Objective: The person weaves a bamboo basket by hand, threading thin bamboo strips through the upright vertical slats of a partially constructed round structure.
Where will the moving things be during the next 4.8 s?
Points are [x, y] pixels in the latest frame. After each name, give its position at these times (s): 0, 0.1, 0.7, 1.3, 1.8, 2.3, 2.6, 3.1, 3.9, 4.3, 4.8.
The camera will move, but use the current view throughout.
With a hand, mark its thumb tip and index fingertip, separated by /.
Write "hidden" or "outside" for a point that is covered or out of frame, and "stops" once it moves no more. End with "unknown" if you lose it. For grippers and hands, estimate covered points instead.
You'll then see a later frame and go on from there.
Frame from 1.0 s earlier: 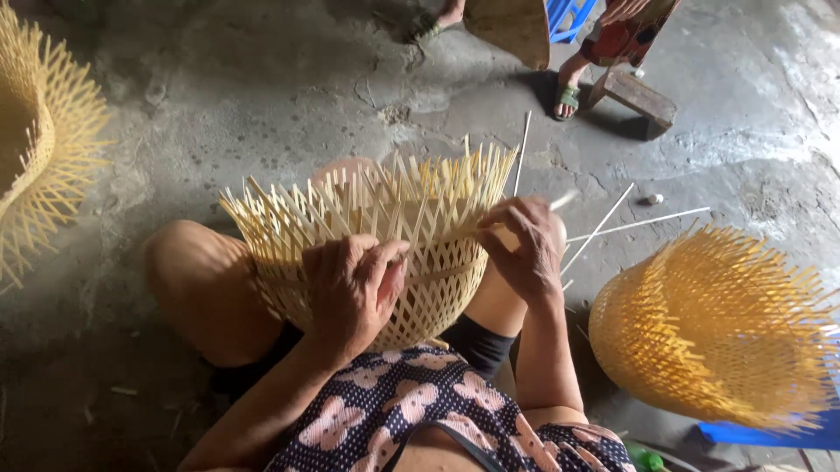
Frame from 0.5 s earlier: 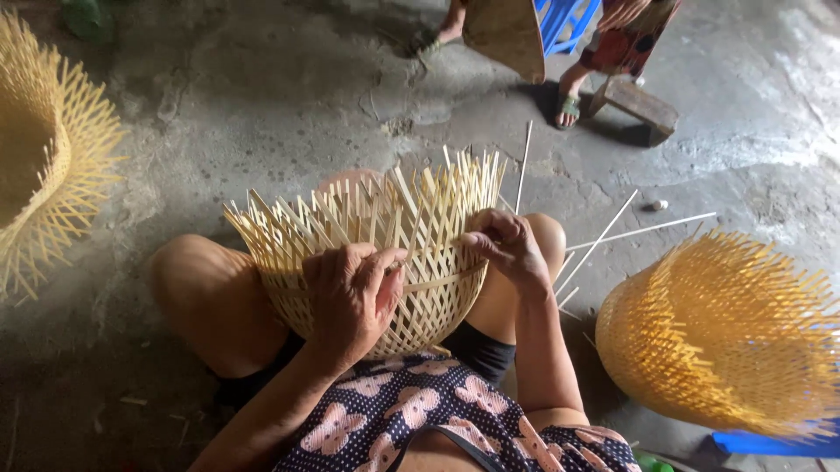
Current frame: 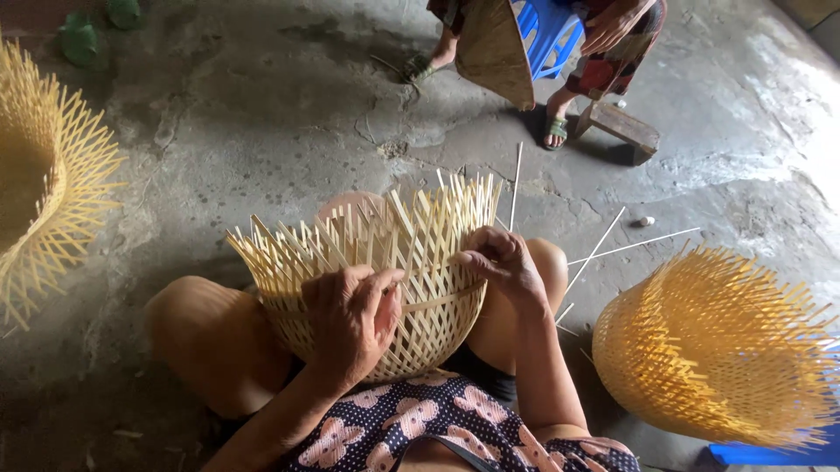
thin flat bamboo weaving strip: [454, 262] [458, 258] [449, 257] [454, 257] [453, 257] [453, 256] [504, 238] [510, 240] [491, 245] [513, 241] [484, 244]
right hand: [462, 259]/[470, 259] [463, 257]/[470, 257] [456, 256]/[464, 255] [460, 249]/[467, 245] [460, 254]/[472, 249] [459, 255]/[472, 252] [477, 240]/[484, 241] [438, 247]/[439, 240] [447, 250]/[454, 242] [422, 249]/[423, 234] [431, 257]/[434, 244]

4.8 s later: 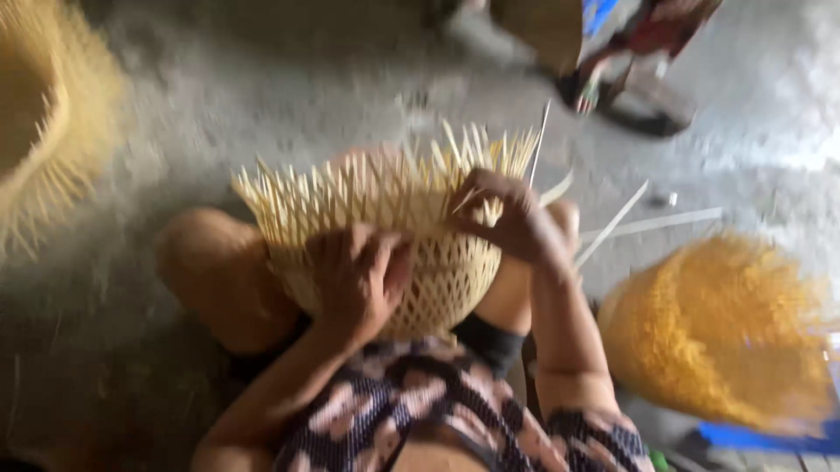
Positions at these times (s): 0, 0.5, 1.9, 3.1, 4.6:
partly woven pale bamboo basket: [388, 239] [384, 234] [381, 254] [389, 276] [391, 264]
thin flat bamboo weaving strip: [501, 214] [533, 205] [498, 220] [507, 232] [498, 227]
left hand: [412, 252]/[401, 237] [409, 252]/[403, 238] [406, 250]/[380, 220] [388, 256]/[380, 241] [378, 241]/[359, 213]
right hand: [445, 224]/[449, 211] [427, 221]/[430, 203] [419, 235]/[422, 214] [411, 234]/[409, 197] [382, 242]/[378, 221]

